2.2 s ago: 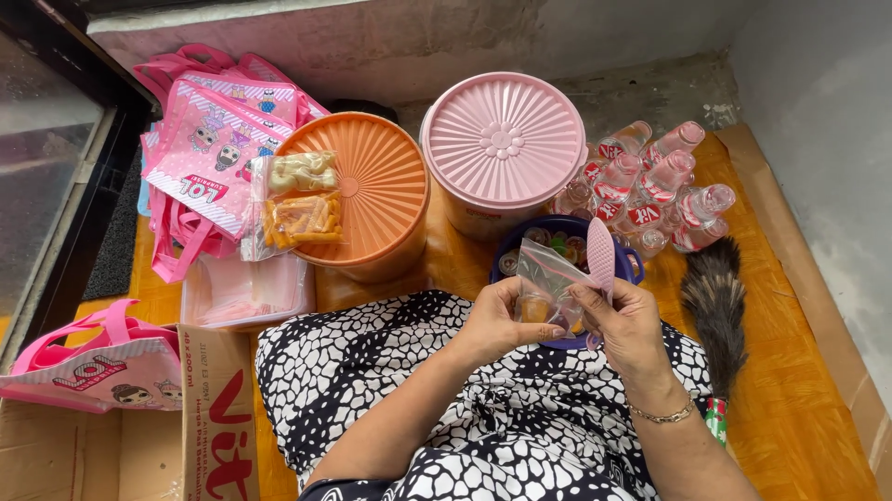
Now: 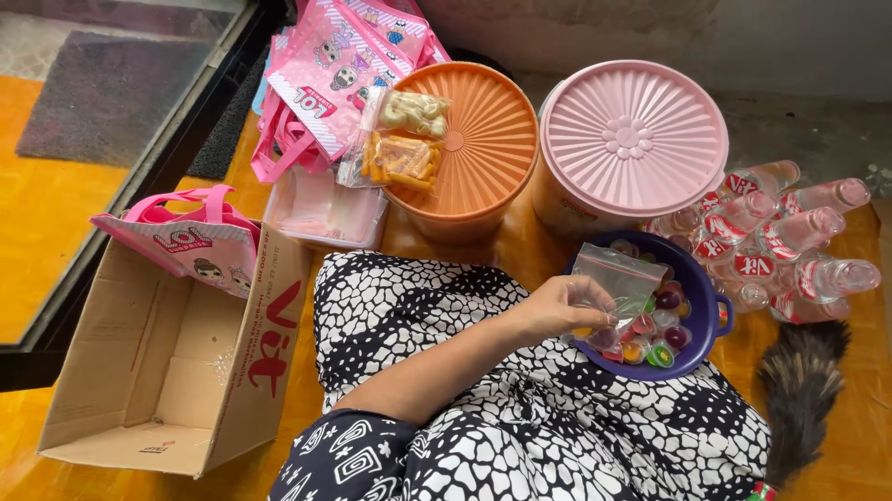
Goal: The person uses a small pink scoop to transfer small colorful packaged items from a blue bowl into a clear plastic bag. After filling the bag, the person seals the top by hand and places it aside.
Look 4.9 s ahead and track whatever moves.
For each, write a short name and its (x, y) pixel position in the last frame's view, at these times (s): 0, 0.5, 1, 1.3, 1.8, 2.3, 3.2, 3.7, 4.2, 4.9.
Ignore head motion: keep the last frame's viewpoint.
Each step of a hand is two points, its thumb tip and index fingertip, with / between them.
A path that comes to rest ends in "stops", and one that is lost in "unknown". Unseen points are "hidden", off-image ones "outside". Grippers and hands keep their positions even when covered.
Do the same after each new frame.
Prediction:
small pink scoop: hidden hidden hidden hidden (659, 293) (677, 283) (625, 284) (619, 273) (658, 267) (708, 331)
clear plastic zip bag: (613, 289) (619, 298) (621, 303) (618, 326) (613, 326) (621, 312) (593, 312) (596, 297) (606, 299) (605, 292)
left hand: (615, 330)/(614, 312) (620, 337)/(620, 318) (619, 343)/(623, 322) (602, 359)/(610, 342) (596, 360)/(610, 334) (591, 305)/(590, 278) (597, 295)/(592, 302) (584, 273)/(583, 276) (577, 278)/(606, 287) (571, 291)/(594, 278)

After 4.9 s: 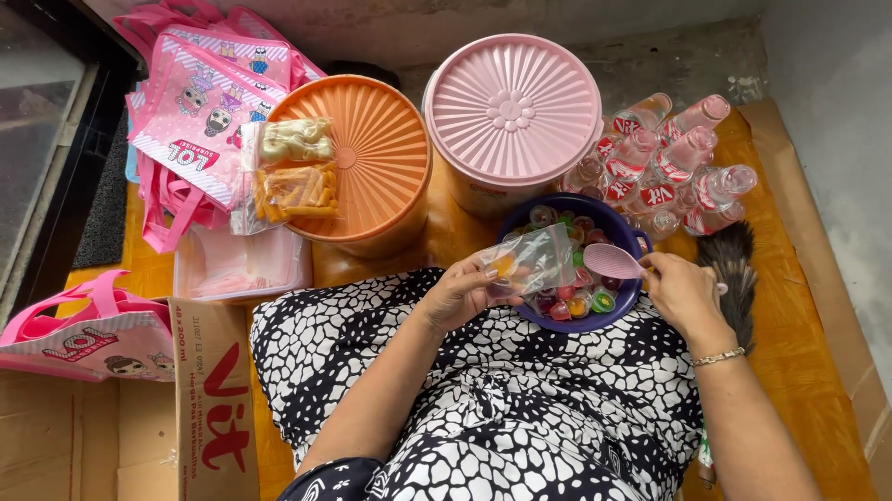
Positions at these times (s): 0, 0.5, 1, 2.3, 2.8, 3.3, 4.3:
small pink scoop: (634, 267) (624, 266) (613, 282) (611, 278) (602, 281) stops
clear plastic zip bag: (527, 263) (510, 269) (507, 271) (516, 280) (522, 283) (536, 284) (523, 295)
red mini jelly cup: hidden hidden (586, 286) (580, 282) (571, 285) (577, 281) (546, 280)
left hand: (495, 271)/(514, 252) (487, 278)/(500, 258) (485, 274)/(500, 259) (499, 284)/(513, 263) (512, 287)/(515, 270) (532, 298)/(531, 272) (510, 303)/(537, 267)
right hand: (643, 271)/(639, 264) (633, 267)/(627, 265) (621, 278)/(614, 273) (623, 276)/(612, 274) (612, 280)/(602, 272) (614, 276)/(603, 272) (602, 271)/(627, 294)

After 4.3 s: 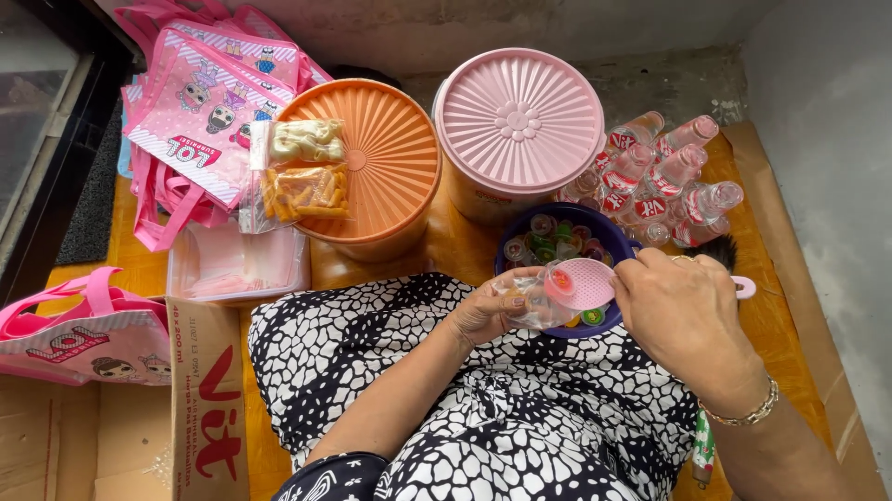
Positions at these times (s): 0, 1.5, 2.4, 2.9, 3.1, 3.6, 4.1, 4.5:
small pink scoop: (612, 285) (561, 268) (560, 273) (559, 272) (564, 270) (580, 268) (587, 268) (570, 284)
clear plastic zip bag: (535, 298) (531, 291) (547, 299) (547, 302) (543, 299) (547, 283) (549, 289) (537, 299)
red mini jelly cup: (560, 283) (535, 283) hidden hidden (546, 300) (548, 293) (551, 285) (547, 284)
left hand: (524, 305)/(547, 271) (543, 282)/(535, 264) (549, 288)/(543, 272) (532, 286)/(527, 275) (542, 281)/(544, 268) (552, 266)/(547, 238) (559, 321)/(571, 293) (555, 327)/(561, 302)
right hand: (615, 274)/(639, 296) (555, 285)/(548, 275) (564, 287)/(564, 286) (564, 291)/(561, 284) (573, 292)/(569, 279) (571, 280)/(568, 275) (563, 295)/(572, 284) (549, 308)/(555, 298)

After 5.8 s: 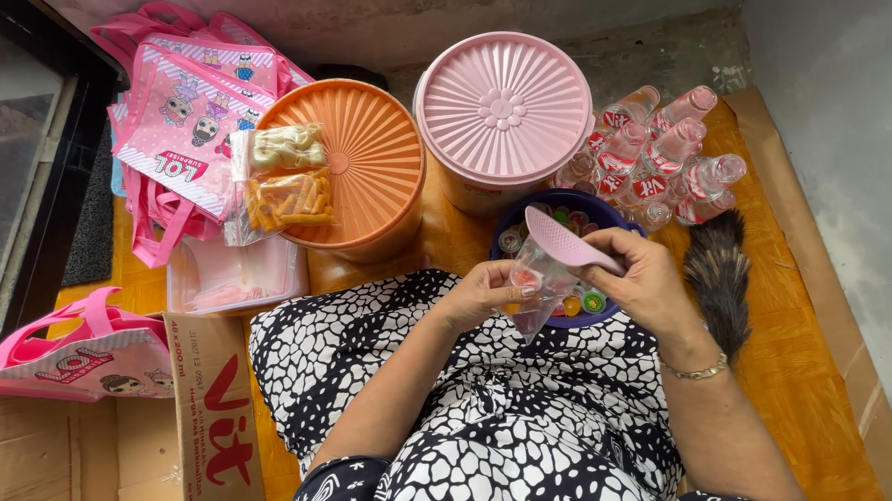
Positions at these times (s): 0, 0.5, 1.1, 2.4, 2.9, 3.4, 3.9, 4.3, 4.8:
small pink scoop: (581, 250) (638, 269) (606, 278) (631, 253) (621, 269) (627, 239) (621, 248) (620, 264) (626, 270)
clear plastic zip bag: (538, 284) (507, 261) (509, 261) (500, 258) (503, 261) (503, 263) (505, 267) (500, 269) (511, 285)
red mini jelly cup: (525, 278) (494, 262) (498, 263) (489, 261) (491, 263) (491, 266) (492, 268) (489, 270) (499, 286)
left hand: (539, 292)/(544, 281) (509, 277)/(512, 257) (508, 262)/(516, 257) (505, 272)/(503, 257) (507, 275)/(505, 261) (508, 275)/(506, 263) (510, 281)/(506, 267) (505, 282)/(503, 268) (512, 285)/(515, 272)
right hand: (575, 267)/(576, 243) (653, 277)/(647, 268) (619, 281)/(611, 275) (641, 263)/(637, 262) (629, 276)/(624, 271) (623, 250)/(634, 248) (634, 254)/(632, 259) (631, 265)/(629, 262) (641, 279)/(635, 267)

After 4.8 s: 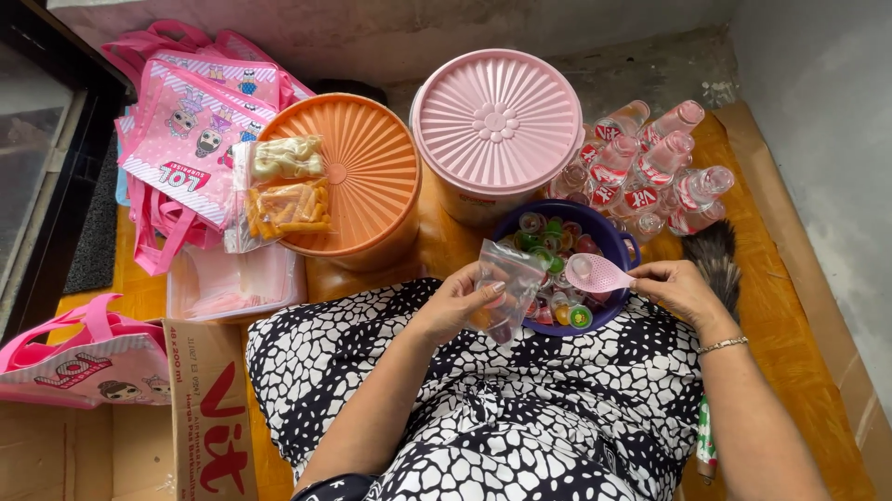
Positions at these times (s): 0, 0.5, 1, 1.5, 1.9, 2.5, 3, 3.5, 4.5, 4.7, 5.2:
small pink scoop: (620, 278) (620, 275) (593, 283) (583, 299) (582, 303) (571, 310) (594, 269) (529, 305) (557, 263) (533, 281) (525, 283)
clear plastic zip bag: (505, 291) (505, 337) (500, 340) (499, 341) (501, 339) (507, 342) (510, 318) (509, 334) (522, 301) (521, 315) (522, 305)
whitish translucent mini jelly cup: (580, 269) (572, 269) (548, 285) (536, 307) (534, 311) (522, 301) (513, 294) hidden hidden hidden hidden
left hand: (506, 291)/(508, 278) (516, 339)/(535, 335) (522, 351)/(511, 341) (521, 348)/(522, 335) (522, 337)/(532, 327) (538, 325)/(540, 325) (522, 298)/(532, 285) (522, 306)/(527, 280) (526, 310)/(517, 318) (537, 327)/(536, 319) (523, 344)/(526, 291)
right hand: (634, 287)/(628, 275) (635, 278)/(622, 267) (607, 283)/(594, 277) (593, 298)/(583, 294) (589, 304)/(581, 298) (585, 310)/(581, 300) (579, 314)/(594, 278) (540, 310)/(530, 302) (547, 286)/(553, 275) (536, 304)/(540, 279) (540, 297)/(538, 284)

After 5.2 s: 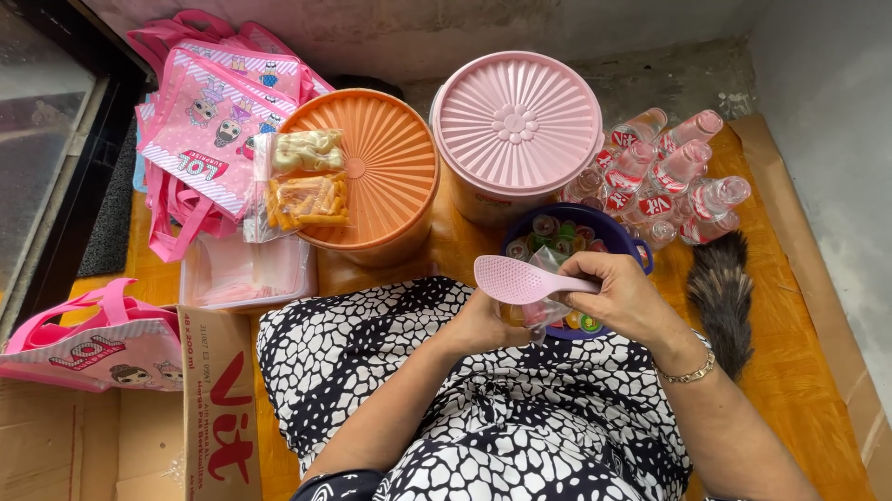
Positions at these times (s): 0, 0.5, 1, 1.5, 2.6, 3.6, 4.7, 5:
small pink scoop: (541, 283) (545, 281) (539, 280) (527, 295) (551, 271) (551, 286) (557, 287) (564, 289)
clear plastic zip bag: (537, 305) (538, 310) (537, 309) (540, 315) (512, 272) (511, 285) (526, 289) (533, 298)
red mini jelly cup: hidden hidden hidden hidden (536, 283) (537, 302) (542, 294) (551, 306)
whitish translucent mini jelly cup: hidden hidden hidden hidden (504, 276) (506, 288) (513, 291) (525, 301)
left hand: (536, 344)/(540, 292) (543, 335)/(544, 288) (545, 331)/(540, 281) (552, 342)/(548, 305) (523, 280)/(520, 260) (532, 288)/(528, 260) (546, 309)/(535, 275) (557, 323)/(555, 295)
right hand: (555, 297)/(553, 284) (558, 289)/(549, 280) (555, 287)/(543, 279) (550, 301)/(535, 290) (529, 301)/(535, 280) (540, 323)/(553, 282) (537, 321)/(546, 307) (538, 319)/(549, 312)

